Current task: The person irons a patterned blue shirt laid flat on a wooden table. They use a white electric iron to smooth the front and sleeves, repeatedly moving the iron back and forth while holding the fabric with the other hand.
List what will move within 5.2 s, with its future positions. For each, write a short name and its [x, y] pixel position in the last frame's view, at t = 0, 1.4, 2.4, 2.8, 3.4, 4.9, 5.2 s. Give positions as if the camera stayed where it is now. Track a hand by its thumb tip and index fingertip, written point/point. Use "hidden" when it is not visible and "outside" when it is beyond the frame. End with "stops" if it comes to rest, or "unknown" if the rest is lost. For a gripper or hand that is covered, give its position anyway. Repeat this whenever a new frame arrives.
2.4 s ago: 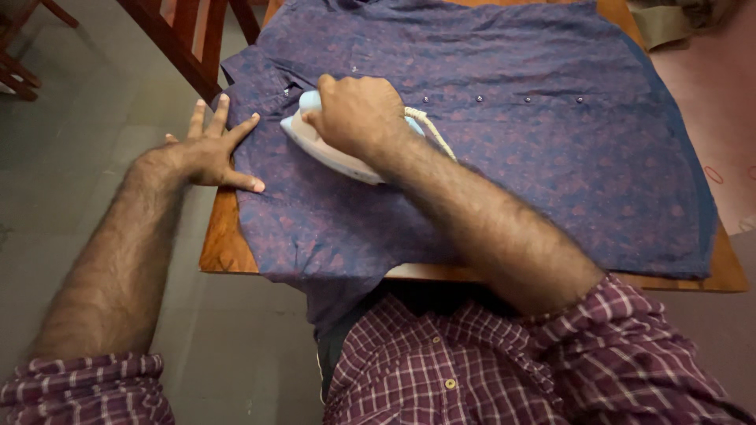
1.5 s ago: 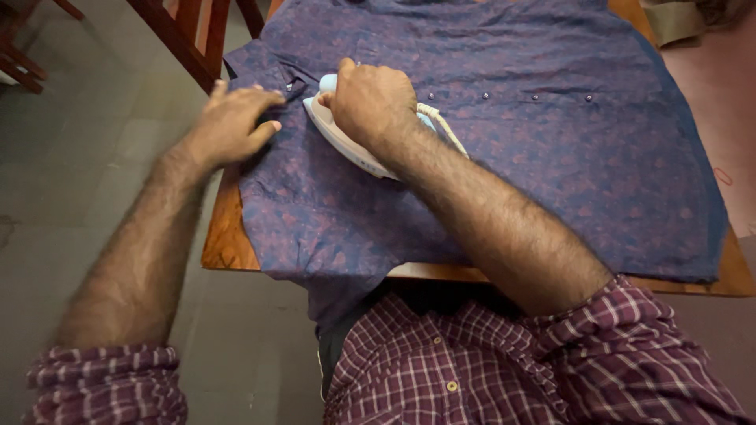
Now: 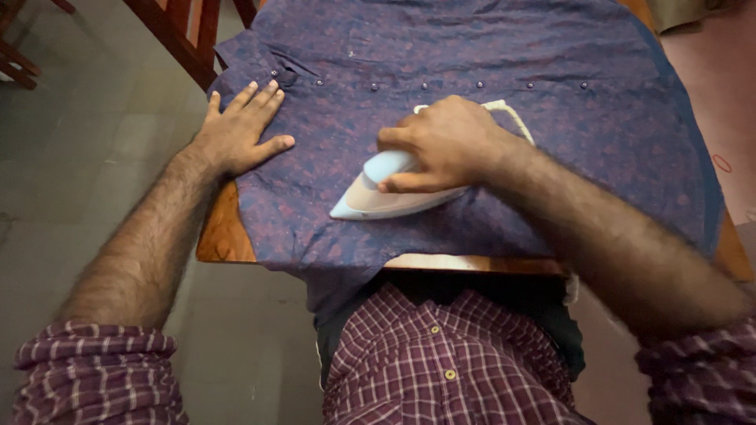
white and light blue electric iron: [413, 183] [587, 217] [691, 221] [735, 200] [447, 165] [627, 155] [690, 165]
left hand: [292, 144]/[278, 92] [289, 145]/[276, 96] [382, 128]/[353, 80] [382, 128]/[353, 81] [362, 102]/[350, 69] [371, 120]/[346, 79] [373, 120]/[347, 81]
right hand: [382, 186]/[390, 147] [590, 227]/[593, 188] [687, 202]/[699, 189] [712, 176]/[726, 143] [454, 124]/[429, 86] [662, 116]/[645, 106] [730, 122]/[716, 113]

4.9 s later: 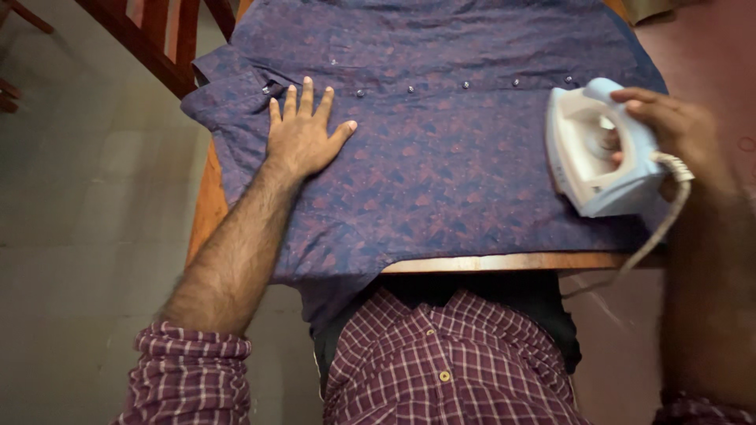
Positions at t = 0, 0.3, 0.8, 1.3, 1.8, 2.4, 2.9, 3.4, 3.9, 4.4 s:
white and light blue electric iron: [605, 149] [668, 155] [663, 156] [454, 197] [500, 168] [654, 164] [668, 165] [452, 159] [392, 167] [506, 158]
left hand: [353, 126]/[326, 87] [354, 127]/[327, 88] [356, 131]/[330, 85] [349, 130]/[334, 95] [354, 130]/[336, 93] [353, 131]/[335, 94] [352, 130]/[335, 93] [344, 117]/[333, 92] [336, 103]/[327, 82] [356, 130]/[330, 90]
right hand: [635, 109]/[619, 100] [703, 112]/[690, 104] [705, 122]/[690, 99] [467, 172]/[436, 159] [510, 138]/[491, 118] [688, 135]/[671, 109] [695, 129]/[687, 106] [474, 129]/[460, 98] [386, 133]/[370, 106] [523, 121]/[509, 104]

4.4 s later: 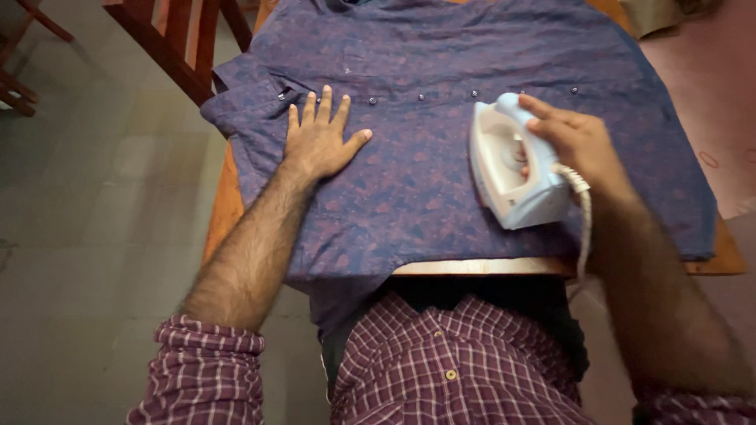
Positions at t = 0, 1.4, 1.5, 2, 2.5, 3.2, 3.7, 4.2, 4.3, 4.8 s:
white and light blue electric iron: [517, 163] [692, 179] [693, 179] [624, 146] [433, 190] [458, 140] [460, 147] [480, 198] [489, 209] [524, 201]
left hand: [369, 134]/[344, 96] [370, 135]/[345, 96] [369, 135]/[345, 96] [369, 134]/[344, 95] [361, 128]/[344, 95] [362, 128]/[347, 94] [365, 135]/[366, 102] stops
right hand: [535, 127]/[521, 110] [706, 147]/[703, 125] [702, 149]/[699, 128] [634, 149]/[638, 106] [404, 182]/[424, 151] [424, 110]/[455, 86] [428, 127]/[458, 108] [462, 196]/[470, 164] [473, 209]/[474, 174] [515, 196]/[522, 167]

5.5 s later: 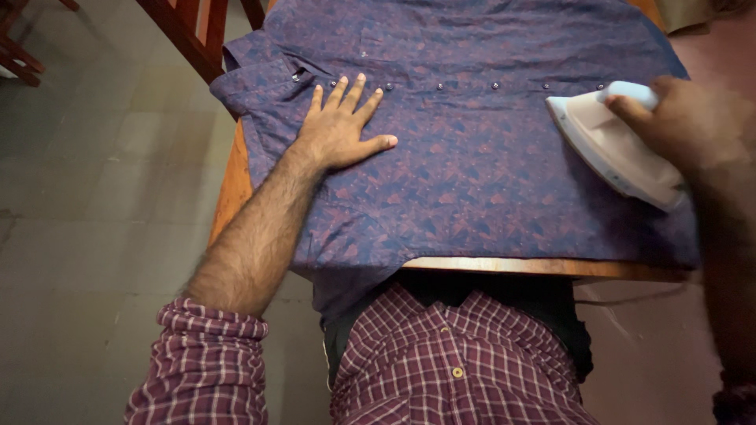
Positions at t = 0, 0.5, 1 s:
white and light blue electric iron: [620, 144] [692, 157] [650, 153]
right hand: [613, 97]/[654, 103] [689, 100]/[719, 108] [659, 95]/[678, 75]

